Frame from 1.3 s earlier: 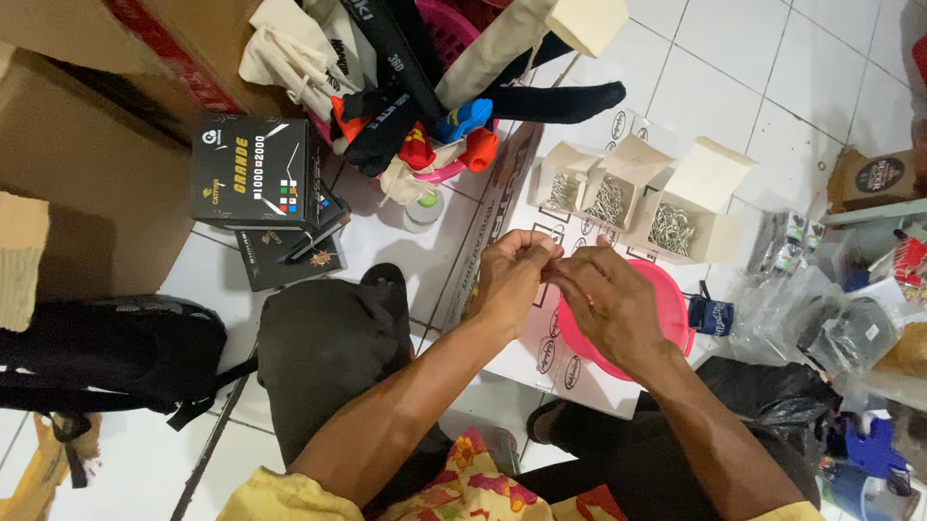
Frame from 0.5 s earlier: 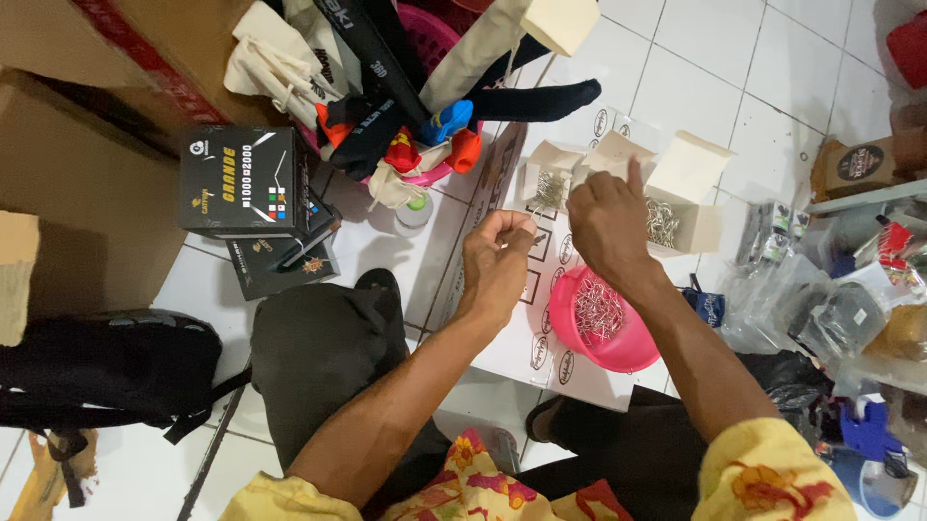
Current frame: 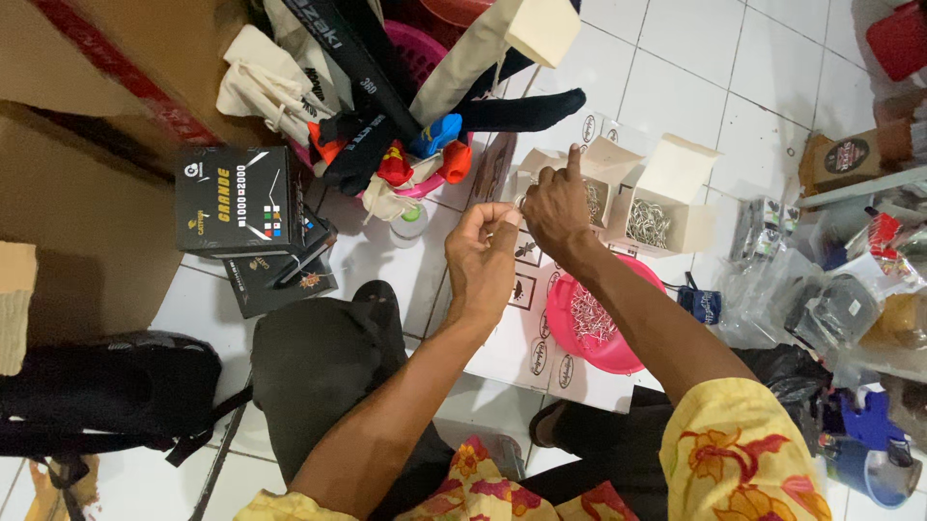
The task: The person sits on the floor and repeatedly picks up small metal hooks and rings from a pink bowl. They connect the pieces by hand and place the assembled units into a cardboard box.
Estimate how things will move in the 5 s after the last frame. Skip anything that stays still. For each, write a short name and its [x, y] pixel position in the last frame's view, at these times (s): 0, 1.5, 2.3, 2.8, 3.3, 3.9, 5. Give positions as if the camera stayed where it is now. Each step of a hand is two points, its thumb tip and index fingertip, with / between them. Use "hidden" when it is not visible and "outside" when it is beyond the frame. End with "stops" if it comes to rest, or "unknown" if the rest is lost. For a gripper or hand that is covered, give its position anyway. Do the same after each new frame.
small bunch of metal fishing hooks: [519, 210] [586, 247] [630, 309] [635, 296] [642, 304] [652, 310] [579, 208]
metal fishing hook: hidden [610, 299] [649, 308] [645, 303] [659, 299] [672, 308] [635, 266]
left hand: [512, 215]/[515, 214] [580, 244]/[582, 246] [628, 314]/[629, 311] [630, 302]/[633, 297] [644, 310]/[639, 304] [649, 315]/[649, 318] [574, 217]/[576, 217]
right hand: [544, 208]/[545, 199] [617, 314]/[610, 306] [660, 316]/[653, 314] [644, 328]/[638, 294] [663, 306]/[653, 304] [674, 308]/[667, 307] [636, 271]/[635, 269]

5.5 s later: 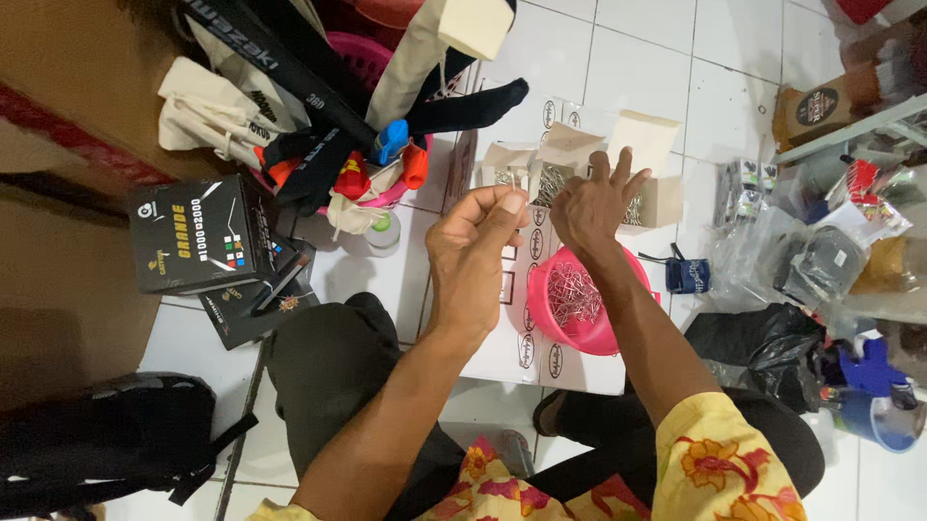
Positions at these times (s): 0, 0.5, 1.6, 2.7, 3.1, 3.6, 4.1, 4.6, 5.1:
small bunch of metal fishing hooks: [514, 184] [515, 182] [554, 206] [621, 290] [618, 281] [595, 256] [502, 180] [444, 167] [447, 167]
metal fishing hook: hidden hidden hidden [638, 294] [636, 285] [609, 272] [580, 244] hidden hidden
left hand: [517, 200]/[521, 198] [519, 202]/[526, 198] [555, 218]/[553, 214] [619, 304]/[614, 303] [618, 295]/[617, 292] [597, 264]/[595, 257] [501, 186]/[503, 178] [453, 179]/[459, 171] [452, 180]/[457, 169]
right hand: [573, 195]/[571, 193] [576, 191]/[584, 187] [582, 285]/[583, 283] [647, 292]/[633, 286] [650, 284]/[640, 275] [615, 280]/[614, 274] [582, 244]/[583, 248] [502, 188]/[511, 186] [513, 186]/[522, 180]

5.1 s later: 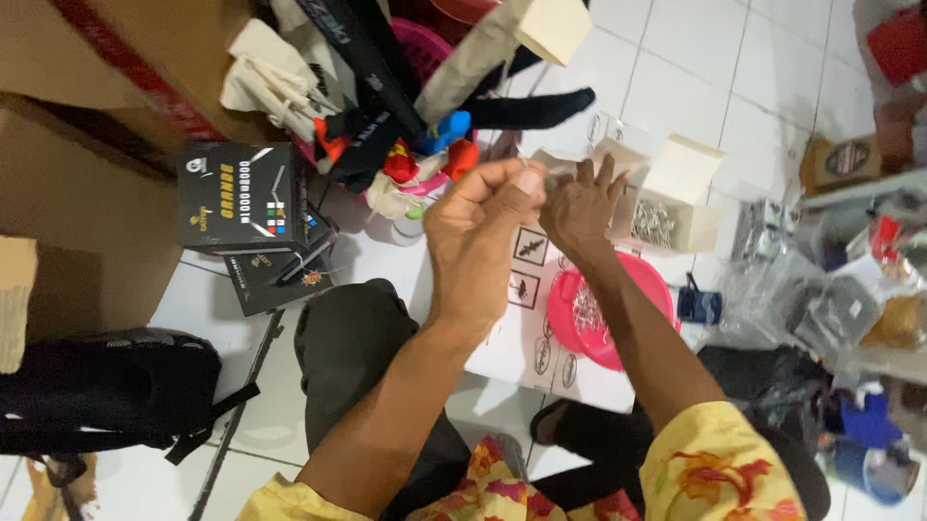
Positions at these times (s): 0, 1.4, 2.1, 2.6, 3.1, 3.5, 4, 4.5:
small bunch of metal fishing hooks: [527, 164] [601, 213] [613, 240] [630, 291] [623, 287] [623, 286] [631, 285] [645, 283]
metal fishing hook: hidden hidden [620, 302] [649, 311] [644, 307] [654, 307] [652, 306] [642, 301]
left hand: [532, 176]/[535, 166] [603, 225]/[596, 222] [612, 248]/[609, 244] [628, 301]/[634, 293] [620, 294]/[625, 291] [623, 297]/[619, 291] [626, 296]/[629, 293] [645, 297]/[642, 288]
right hand: [554, 192]/[563, 189] [573, 303]/[576, 294] [629, 306]/[619, 305] [663, 318]/[651, 322] [664, 313]/[645, 313] [666, 323]/[650, 324] [665, 312]/[654, 302] [649, 317]/[649, 306]

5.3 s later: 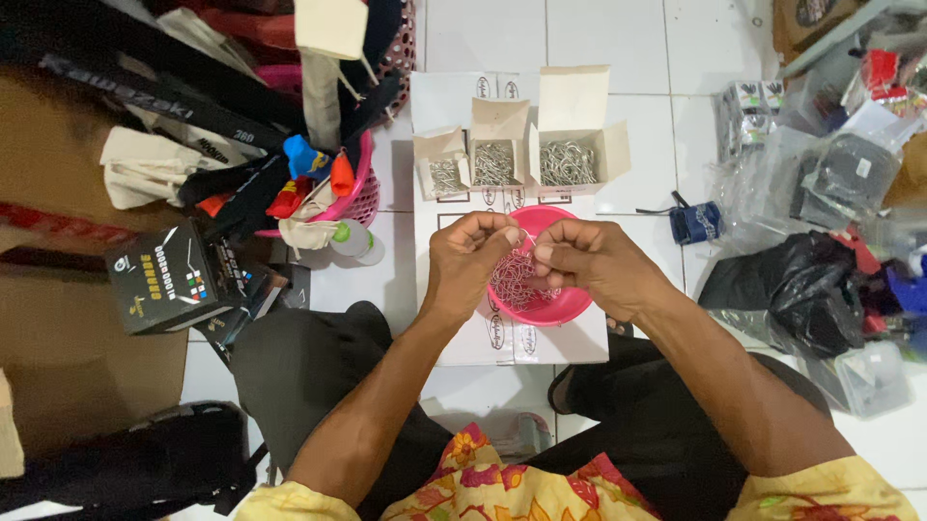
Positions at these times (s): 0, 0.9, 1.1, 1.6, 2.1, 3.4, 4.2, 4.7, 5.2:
small bunch of metal fishing hooks: [516, 227] [289, 154] [288, 155] [289, 161] [396, 175] [534, 233] [527, 226] [544, 237] [435, 167]
metal fishing hook: hidden hidden hidden hidden hidden [550, 248] [544, 250] [553, 254] [560, 192]
left hand: [513, 234]/[512, 225] [306, 174]/[313, 164] [303, 175]/[309, 163] [305, 181]/[313, 171] [400, 183]/[403, 177] [535, 236]/[537, 232] [528, 230]/[526, 223] [550, 255]/[548, 248] [435, 177]/[435, 168]
right hand: [539, 251]/[536, 253] [457, 185]/[457, 186] [443, 176]/[454, 167] [445, 172]/[451, 168] [535, 261]/[525, 251] [559, 268]/[550, 268] [548, 266]/[543, 265] [556, 261]/[558, 258] [565, 197]/[561, 197]

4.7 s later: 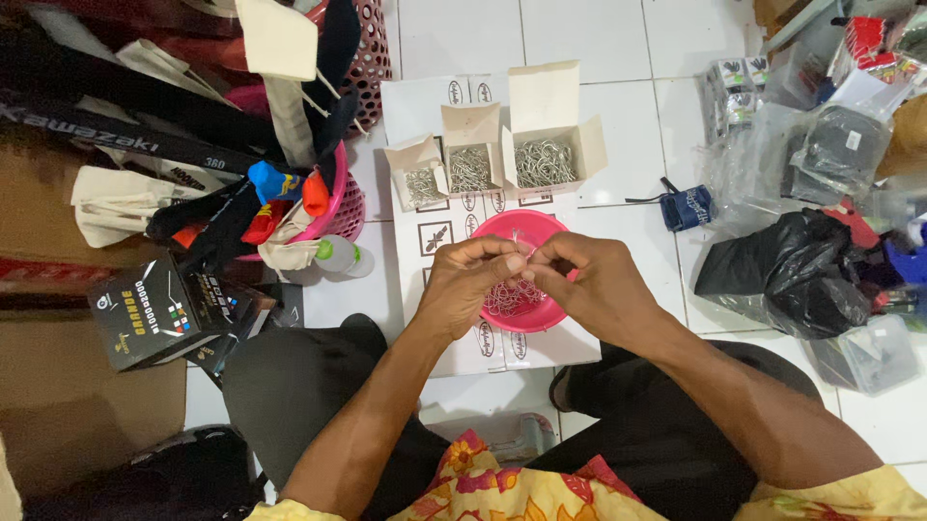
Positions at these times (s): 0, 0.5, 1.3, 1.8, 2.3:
small bunch of metal fishing hooks: [517, 245] [395, 185] [315, 186] [320, 186] [351, 187]
metal fishing hook: [526, 262] [530, 197] hidden hidden hidden
left hand: [523, 262]/[522, 255] [397, 195]/[396, 186] [334, 202]/[337, 199] [339, 202]/[340, 195] [370, 202]/[368, 196]
right hand: [529, 269]/[531, 265] [535, 202]/[531, 202] [487, 162]/[498, 153] [492, 162]/[499, 147] [517, 287]/[514, 276]

